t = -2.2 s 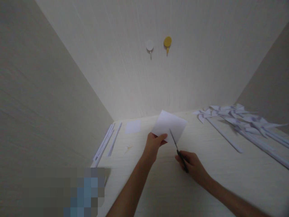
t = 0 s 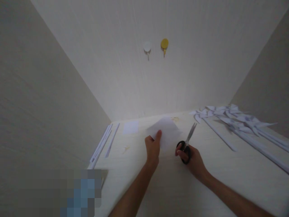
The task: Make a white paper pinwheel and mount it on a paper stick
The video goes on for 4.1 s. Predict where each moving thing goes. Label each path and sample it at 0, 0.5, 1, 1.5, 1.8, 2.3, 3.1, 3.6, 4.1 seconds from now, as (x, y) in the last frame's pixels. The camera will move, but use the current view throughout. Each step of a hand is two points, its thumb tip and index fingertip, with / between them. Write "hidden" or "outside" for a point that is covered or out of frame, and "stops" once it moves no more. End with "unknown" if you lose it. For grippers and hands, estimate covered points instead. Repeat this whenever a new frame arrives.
creased white paper square: (164, 131) (176, 140) (153, 122) (154, 120) (155, 121) (149, 119) (154, 121) stops
black-handled scissors: (186, 144) (196, 139) (179, 157) (174, 159) (174, 159) (177, 154) (173, 159) (175, 154) (174, 158)
left hand: (161, 131)/(162, 137) (174, 142)/(173, 146) (155, 127)/(152, 125) (153, 125)/(151, 124) (154, 126)/(152, 124) (151, 125)/(148, 122) (154, 126)/(152, 123) stops
right hand: (177, 150)/(178, 153) (184, 142)/(187, 146) (175, 163)/(177, 169) (171, 164)/(178, 174) (171, 165)/(178, 174) (173, 158)/(178, 169) (170, 165)/(178, 174) (173, 160)/(179, 172) (171, 164)/(179, 174)

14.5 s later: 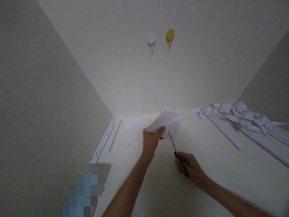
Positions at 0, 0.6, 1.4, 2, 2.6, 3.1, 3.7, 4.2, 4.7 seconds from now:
creased white paper square: (166, 123) (165, 123) (171, 126) (169, 125) (170, 125) (170, 125) (164, 129) (148, 123) (153, 120)
left hand: (165, 127)/(163, 130) (165, 127)/(163, 128) (169, 130)/(167, 132) (168, 130)/(166, 131) (169, 130)/(167, 132) (168, 130)/(167, 131) (159, 129)/(158, 125) (146, 125)/(144, 121) (151, 122)/(149, 122)
right hand: (173, 159)/(181, 168) (173, 159)/(181, 167) (173, 159)/(180, 167) (172, 159)/(180, 166) (173, 158)/(181, 167) (173, 157)/(180, 166) (171, 160)/(179, 168) (171, 163)/(179, 169) (171, 162)/(174, 166)

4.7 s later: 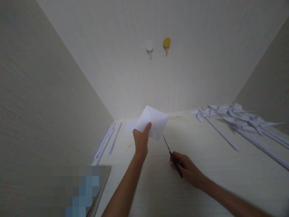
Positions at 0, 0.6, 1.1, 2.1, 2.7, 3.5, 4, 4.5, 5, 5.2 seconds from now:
left hand: (151, 124)/(149, 124) (156, 125)/(154, 127) (157, 126)/(156, 126) stops
right hand: (170, 163)/(173, 167) (171, 159)/(176, 165) (173, 157)/(176, 166) (171, 160)/(177, 168) stops

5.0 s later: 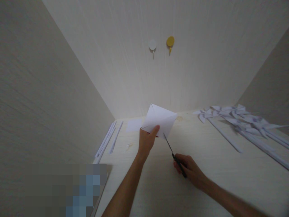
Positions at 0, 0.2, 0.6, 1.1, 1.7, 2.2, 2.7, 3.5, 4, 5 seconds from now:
creased white paper square: (159, 121) (159, 121) (159, 121) (159, 122) (163, 124) (163, 124) (163, 124) (166, 126) stops
left hand: (159, 126)/(158, 126) (159, 126)/(158, 126) (159, 126)/(158, 126) (159, 126)/(158, 126) (162, 129)/(161, 129) (163, 129)/(162, 129) (163, 129)/(162, 128) (166, 130)/(165, 130) (166, 131)/(165, 130) (167, 132)/(166, 133)

